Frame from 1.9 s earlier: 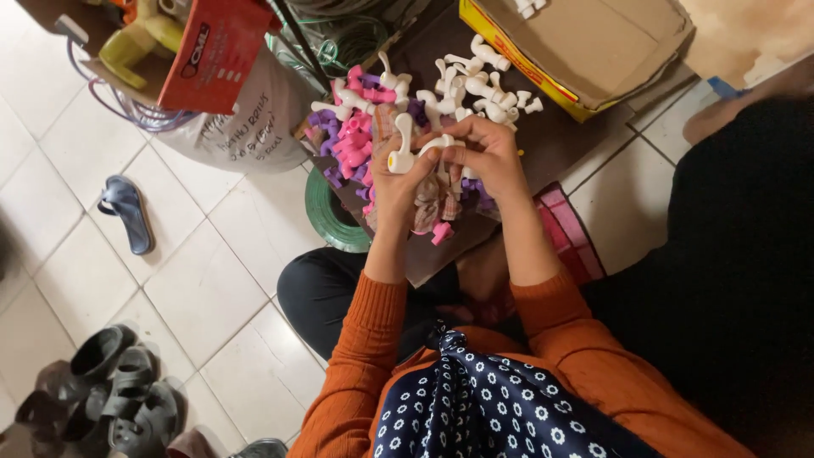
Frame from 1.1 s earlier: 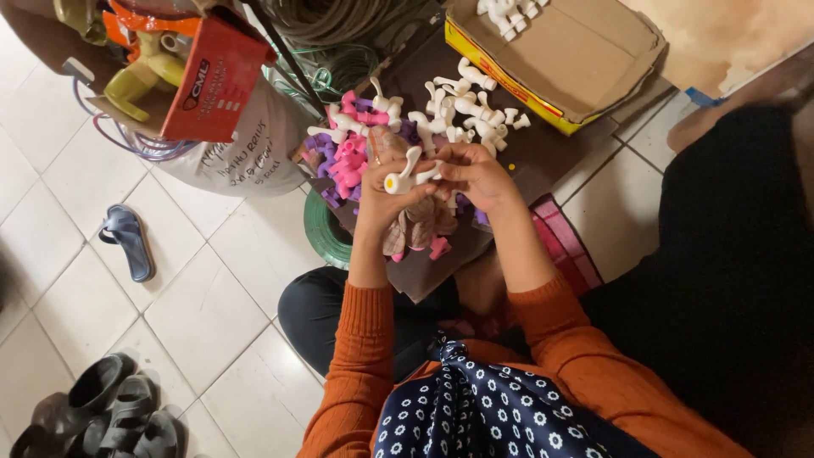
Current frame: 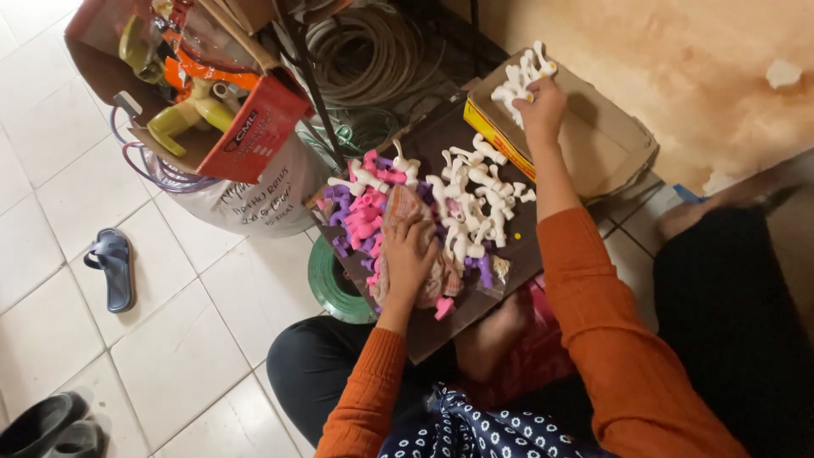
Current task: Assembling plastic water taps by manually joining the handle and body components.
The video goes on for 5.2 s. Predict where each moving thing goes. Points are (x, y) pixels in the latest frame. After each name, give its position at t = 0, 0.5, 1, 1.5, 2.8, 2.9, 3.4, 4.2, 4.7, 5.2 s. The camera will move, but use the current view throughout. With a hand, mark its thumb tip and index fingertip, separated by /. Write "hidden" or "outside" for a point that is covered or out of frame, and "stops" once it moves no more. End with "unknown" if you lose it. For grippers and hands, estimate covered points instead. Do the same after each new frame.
white plastic tap with yellow dot: (519, 97) (502, 103) (499, 113) stops
white plastic tap with yellow dot: hidden hidden hidden hidden (427, 208) (420, 213) (405, 234) (413, 236) (397, 277) (380, 251)
pink checked cloth: (415, 244) (409, 246) (412, 253) (412, 240) (444, 224) (440, 225) (429, 262) (415, 236) (424, 283) (409, 279)
left hand: (434, 239)/(429, 221) (433, 243)/(428, 226) (407, 233)/(401, 225) (372, 228)/(365, 219) (435, 223)/(426, 205) (426, 230)/(417, 211) (408, 248)/(400, 224) (420, 249)/(413, 225) (398, 272)/(395, 269) (389, 261)/(373, 249)
right hand: (513, 102)/(528, 89) (499, 112)/(516, 95) (435, 213)/(431, 212) (409, 243)/(408, 218) (421, 221)/(442, 195) (426, 227)/(440, 204) (435, 221)/(428, 221) (432, 240)/(429, 218) (413, 271)/(403, 239) (391, 258)/(396, 241)

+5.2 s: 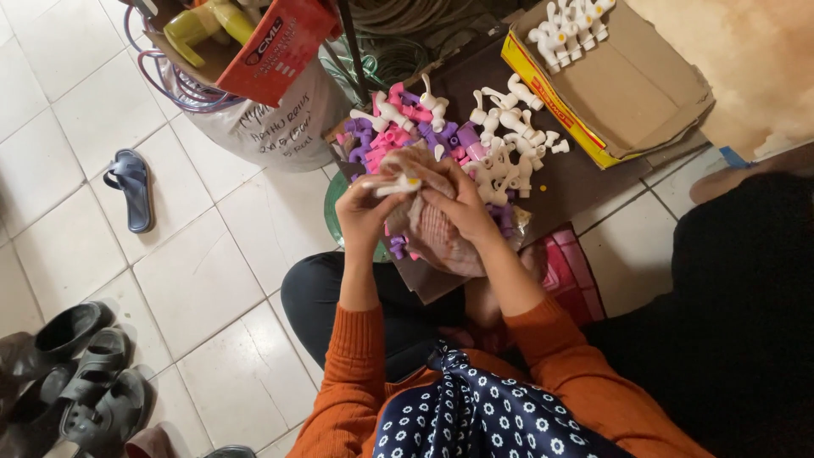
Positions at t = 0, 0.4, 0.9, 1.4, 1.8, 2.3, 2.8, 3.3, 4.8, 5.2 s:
white plastic tap with yellow dot: (406, 184) (391, 185) (305, 173) (352, 183) (389, 194) (389, 215) (386, 201) (353, 203) (395, 219) (397, 219)
pink checked cloth: (435, 214) (434, 202) (431, 185) (431, 204) stops
small white tap nozzle: (560, 148) (560, 148) (560, 148) (559, 147) (534, 132) (443, 198) (433, 198) (373, 227) (427, 203) (434, 201)
left hand: (415, 195)/(399, 181) (400, 194)/(381, 186) (312, 185)/(302, 191) (359, 182)/(356, 178) (420, 205)/(404, 179) (425, 226)/(409, 195) (411, 223)/(380, 183) (376, 184)/(358, 171) (430, 215)/(416, 193) (430, 212)/(418, 193)
right hand: (416, 194)/(423, 176) (440, 184)/(440, 176) (426, 186)/(436, 155) (557, 165)/(558, 146) (533, 134)/(533, 119) (440, 206)/(449, 185) (433, 205)/(441, 190) (386, 241)/(376, 243) (427, 207)/(436, 196) (426, 210)/(432, 188)

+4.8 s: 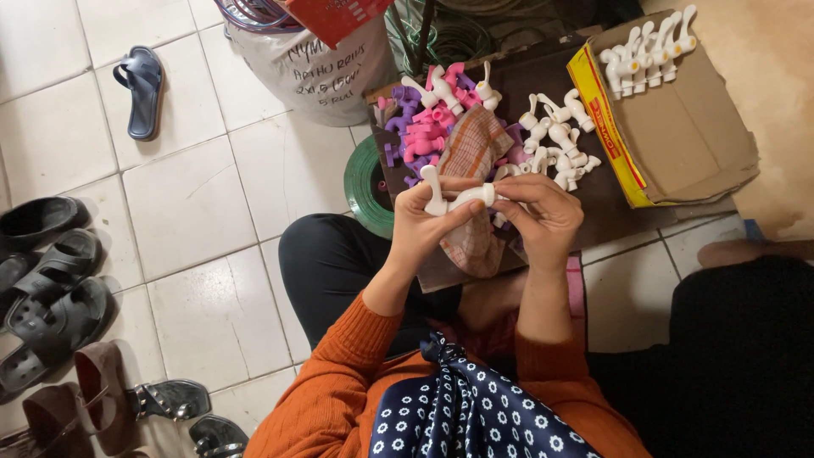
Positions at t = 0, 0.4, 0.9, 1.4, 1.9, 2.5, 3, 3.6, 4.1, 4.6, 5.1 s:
white plastic tap with yellow dot: (448, 201) (448, 201) (452, 202) (454, 202) (455, 203) (452, 208) (459, 208) (472, 210) (439, 161) (487, 191) (490, 178)
small white tap nozzle: (491, 193) (496, 193) (499, 194) (498, 196) (501, 196) (500, 202) (530, 213) (549, 243) (506, 158) (552, 195) (544, 180)
left hand: (486, 206)/(477, 180) (487, 203)/(479, 181) (485, 203)/(481, 183) (491, 202)/(485, 181) (488, 205)/(485, 182) (485, 212)/(481, 190) (500, 212)/(495, 182) (521, 208)/(515, 165) (492, 151)/(480, 113) (533, 196)/(525, 167) (528, 182)/(522, 161)
right hand: (485, 197)/(497, 189) (480, 200)/(494, 180) (483, 200)/(499, 181) (479, 203)/(493, 178) (480, 202)/(495, 181) (482, 207)/(491, 188) (500, 199)/(510, 198) (510, 218)/(519, 189) (476, 167)/(486, 117) (513, 204)/(534, 162) (523, 179)/(533, 155)

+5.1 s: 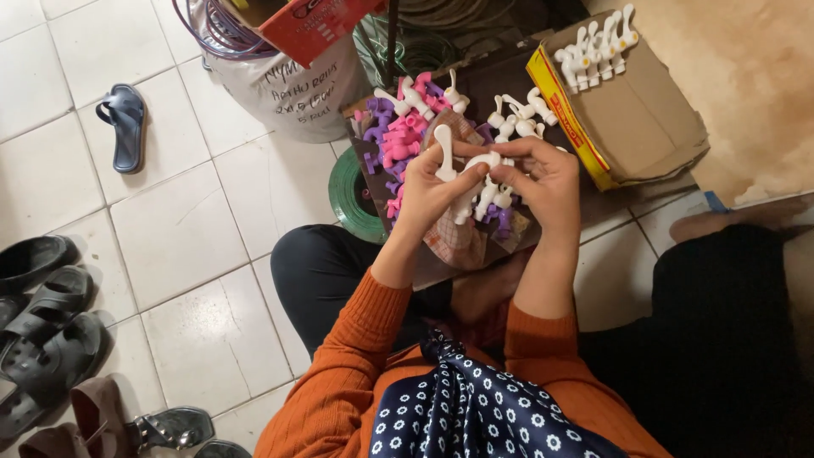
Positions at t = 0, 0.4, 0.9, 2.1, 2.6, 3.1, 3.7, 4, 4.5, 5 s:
white plastic tap with yellow dot: (458, 168) (461, 168) (470, 166) (613, 60) (573, 54) (566, 53) (561, 58) stops
white plastic tap with yellow dot: (525, 127) (525, 127) (525, 127) (525, 127) (525, 127) (525, 127) (525, 127) (525, 127) (531, 104) (434, 158)
small white tap nozzle: (502, 162) (498, 162) (503, 168) hidden hidden hidden hidden (573, 81) stops
left hand: (491, 167)/(484, 150) (483, 165)/(482, 155) (488, 175)/(486, 165) (475, 161)/(471, 134) (473, 159)/(472, 133) (474, 159)/(471, 132) (469, 162)/(470, 135) (470, 163)/(469, 136) (464, 170)/(468, 139) (453, 151)/(445, 128)
right hand: (488, 166)/(494, 143) (486, 166)/(496, 149) (486, 175)/(494, 159) (610, 70)/(625, 51) (569, 65)/(580, 52) (565, 64)/(577, 52) (568, 64)/(580, 58) (535, 99)/(540, 91) (527, 117)/(542, 102) (451, 164)/(458, 153)

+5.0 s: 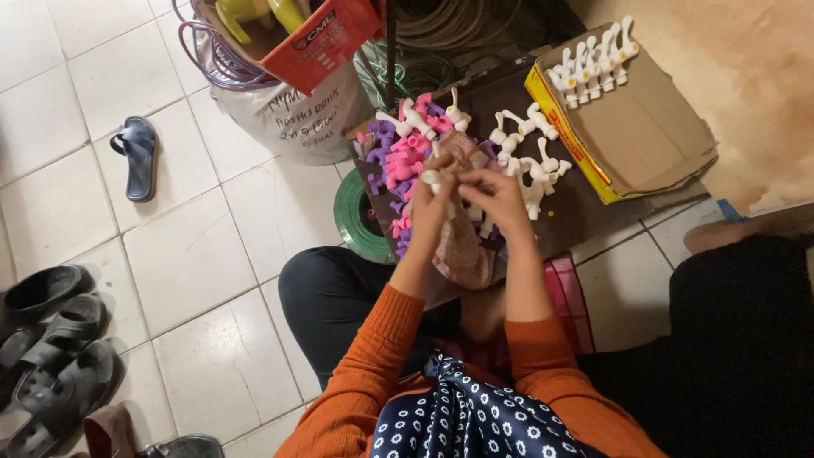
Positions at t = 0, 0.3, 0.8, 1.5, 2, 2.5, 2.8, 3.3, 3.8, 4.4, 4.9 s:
white plastic tap with yellow dot: (436, 182) (413, 183) (433, 185) (441, 189) (435, 200) (395, 184) (389, 186) (444, 180) (436, 173) (436, 192) (437, 196)
pink checked cloth: (460, 216) (451, 210) (456, 197) (467, 200) (462, 209) (425, 175) (426, 178) (460, 210) (448, 213) (452, 224) (452, 224)
small white tap nozzle: (563, 167) (563, 167) (563, 167) (563, 167) (563, 167) (563, 167) (563, 167) (557, 160) (573, 159) (482, 181) (480, 183)
left hand: (454, 175)/(446, 152) (402, 172)/(402, 176) (445, 182)/(437, 168) (417, 159)/(441, 150) (418, 187)/(431, 190) (405, 174)/(417, 171) (401, 168)/(419, 159) (471, 174)/(454, 166) (452, 168)/(449, 169) (462, 191)/(451, 175) (467, 193)/(452, 177)
right hand: (454, 187)/(460, 176) (457, 195)/(464, 179) (451, 184)/(463, 179) (467, 175)/(467, 166) (448, 167)/(460, 156) (410, 196)/(405, 185) (425, 192)/(416, 191) (561, 163)/(561, 150) (563, 162)/(576, 154) (474, 186)/(483, 171) (467, 194)/(478, 170)

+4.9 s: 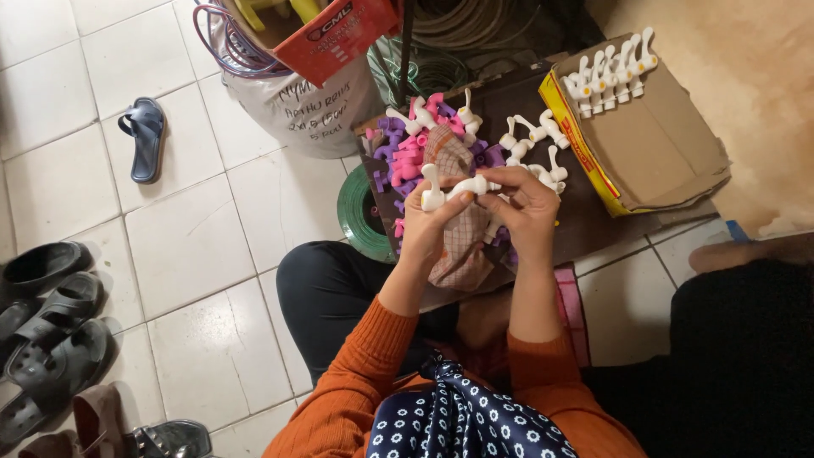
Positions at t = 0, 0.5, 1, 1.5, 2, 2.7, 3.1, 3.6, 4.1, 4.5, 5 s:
white plastic tap with yellow dot: (444, 196) (445, 201) (450, 208) (450, 210) (452, 213) (450, 213) (453, 216) (456, 204) (454, 199) (461, 211) (424, 186)
small white tap nozzle: (488, 186) (490, 192) (497, 200) (499, 204) (503, 207) (500, 209) (499, 213) (499, 204) (493, 203) (492, 211) (448, 204)
left hand: (474, 194)/(460, 177) (479, 202)/(463, 183) (491, 213)/(475, 187) (491, 217)/(477, 192) (495, 219)/(482, 195) (492, 219)/(480, 198) (489, 225)/(479, 201) (478, 211)/(460, 203) (483, 204)/(464, 198) (487, 219)/(467, 209) (435, 183)/(428, 180)
right hand: (474, 195)/(487, 172) (477, 198)/(493, 174) (487, 206)/(493, 188) (486, 211)/(498, 189) (498, 210)/(497, 200) (479, 219)/(490, 195) (498, 210)/(484, 208) (493, 216)/(499, 172) (484, 203)/(492, 184) (511, 190)/(501, 199) (462, 192)/(468, 184)

